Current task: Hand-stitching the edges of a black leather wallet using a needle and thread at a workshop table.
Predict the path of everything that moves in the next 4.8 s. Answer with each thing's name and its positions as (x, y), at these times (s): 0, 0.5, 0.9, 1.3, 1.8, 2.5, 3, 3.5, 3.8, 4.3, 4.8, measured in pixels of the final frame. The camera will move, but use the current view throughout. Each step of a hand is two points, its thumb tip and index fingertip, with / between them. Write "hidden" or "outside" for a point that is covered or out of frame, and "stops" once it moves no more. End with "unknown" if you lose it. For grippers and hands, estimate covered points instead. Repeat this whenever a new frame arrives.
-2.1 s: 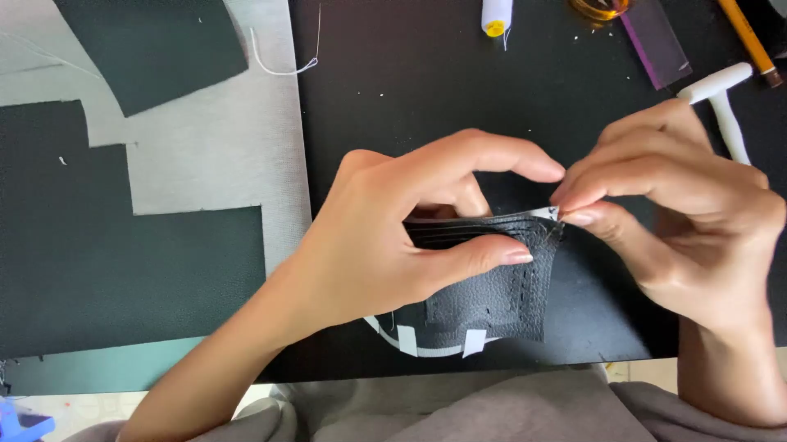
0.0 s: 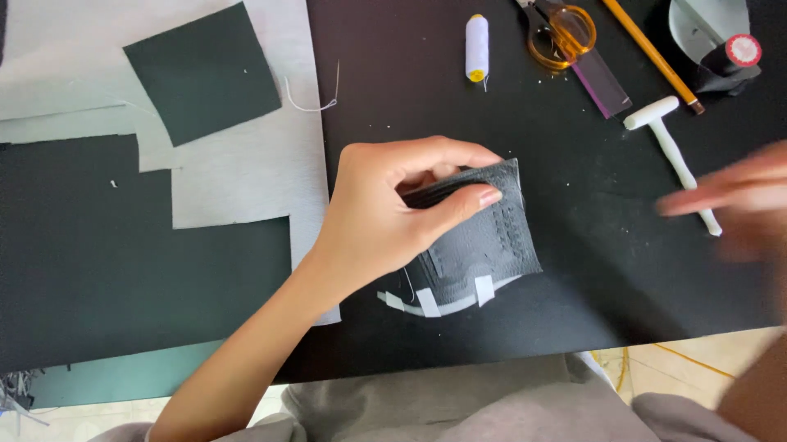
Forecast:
black leather wallet: (470, 246) (485, 257) (486, 251) (496, 257) (501, 265) (496, 248) (486, 249) (489, 241) (488, 242) (481, 244) (477, 227)
sewing needle with black thread: hidden (542, 200) (568, 200) (543, 214) (548, 206) (545, 198) (524, 242) (516, 245) (511, 240) (503, 233) (509, 243)
left hand: (492, 191)/(496, 167) (511, 212)/(516, 189) (513, 210)/(514, 185) (522, 215)/(524, 190) (521, 217)/(525, 184) (521, 207)/(527, 171) (518, 201)/(525, 170) (520, 200)/(525, 188) (513, 188)/(512, 193) (507, 176)/(504, 189) (495, 160)/(490, 169)

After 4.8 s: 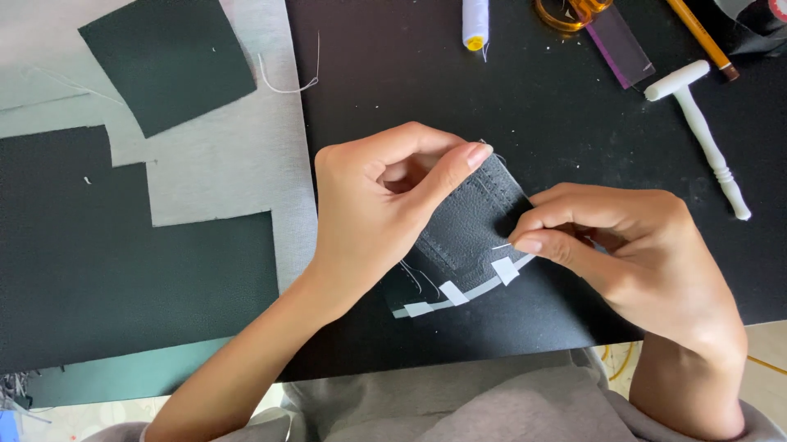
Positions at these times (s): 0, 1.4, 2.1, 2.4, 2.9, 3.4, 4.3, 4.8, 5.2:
black leather wallet: (465, 231) (471, 215) (476, 219) (478, 217) (478, 226) (467, 237) hidden hidden hidden
sewing needle with black thread: (503, 246) (531, 217) (537, 244) (540, 227) (544, 260) (504, 230) outside hidden hidden
left hand: (482, 155)/(478, 165) (487, 181)/(470, 131) (491, 191)/(481, 141) (493, 188)/(478, 141) (490, 198)/(486, 177) (495, 191)/(475, 208) unknown
right hand: (523, 239)/(519, 248) (546, 217)/(548, 219) (549, 247)/(547, 242) (552, 224)/(559, 226) (555, 251)/(549, 251) (526, 231)/(523, 228) unknown

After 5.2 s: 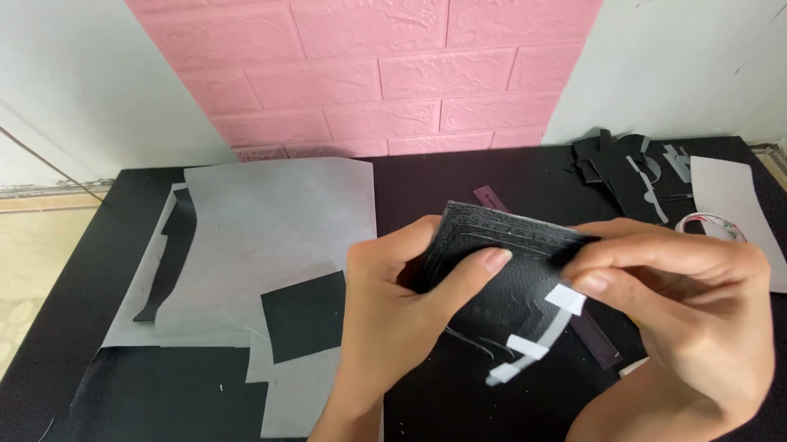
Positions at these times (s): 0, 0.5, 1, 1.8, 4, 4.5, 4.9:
black leather wallet: (504, 289) (496, 261) (491, 222) (512, 191) (480, 214) (475, 250) (488, 255)
sewing needle with black thread: (557, 274) (548, 232) (543, 206) (573, 163) hidden hidden hidden
left hand: (500, 251)/(492, 253) (487, 227)/(493, 208) (470, 183)/(456, 152) (487, 195)/(477, 154) (522, 279)/(528, 284) (435, 406)/(538, 347) (511, 402)/(562, 343)
right hand: (582, 273)/(578, 269) (568, 227)/(574, 224) (564, 199)/(564, 197) (589, 168)/(600, 154) unknown

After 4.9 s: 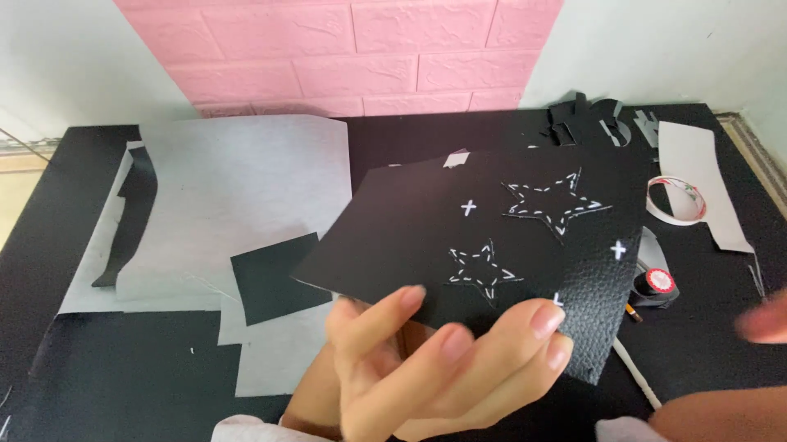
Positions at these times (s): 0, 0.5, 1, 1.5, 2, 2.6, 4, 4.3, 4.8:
black leather wallet: (482, 246) (530, 259) (525, 268) (524, 270) (525, 278) (529, 263) (534, 216) (536, 218) (540, 223)
sewing needle with black thread: hidden (579, 236) (566, 216) (570, 221) (564, 222) (567, 223) (607, 282) (611, 287) (608, 292)
left hand: (505, 398)/(558, 335) (529, 218)/(538, 198) (520, 222)/(534, 196) (520, 223)/(531, 194) (524, 232)/(530, 210) (525, 225)/(537, 211) (508, 285)/(561, 274) (509, 281)/(562, 273) (514, 253)/(556, 276)

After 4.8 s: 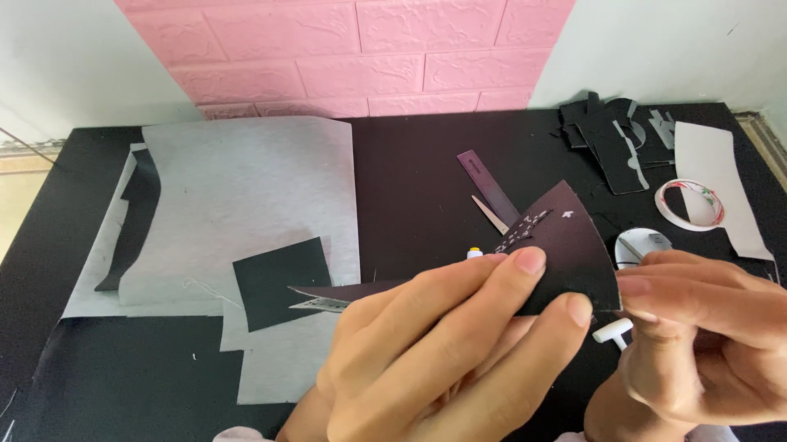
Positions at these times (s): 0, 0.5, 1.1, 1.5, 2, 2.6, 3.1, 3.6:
black leather wallet: (556, 252) (556, 244) (530, 217) (507, 269) (487, 280) (473, 268) (469, 275) (471, 277)
sewing needle with black thread: (625, 312) (612, 295) (551, 205) (541, 229) (530, 242) (515, 191) (503, 195) (517, 175)
left hand: (527, 284)/(575, 312) (528, 274)/(575, 293) (518, 206)/(539, 215) (501, 230)/(529, 239) (494, 235)/(517, 238) (489, 228)/(503, 222) (484, 230)/(496, 228) (484, 232)/(497, 211)
right hand: (659, 280)/(638, 286) (636, 284)/(626, 286) (568, 210)/(571, 236) (582, 189)/(552, 208) (530, 233)/(518, 227) (517, 177)/(504, 188) (504, 206)/(490, 199) (510, 189)/(495, 190)

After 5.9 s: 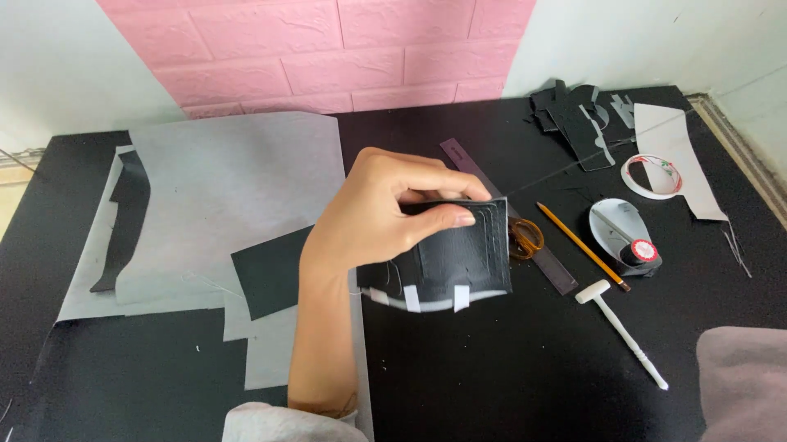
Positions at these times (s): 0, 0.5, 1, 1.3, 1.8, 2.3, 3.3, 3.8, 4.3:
black leather wallet: (449, 255) (485, 308) (493, 292) (495, 285) (495, 279) (516, 253) (520, 246) (521, 234) (524, 229)
sewing needle with black thread: hidden hidden (727, 81) (576, 155) hidden hidden (542, 181) (543, 169) (550, 167)
left hand: (475, 215)/(487, 197) (506, 254)/(525, 222) (506, 243)/(516, 207) (502, 234)/(510, 204) (507, 224)/(516, 201) (521, 225)/(535, 218) (540, 209)/(529, 191) (537, 192)/(531, 179) (544, 185)/(536, 181)

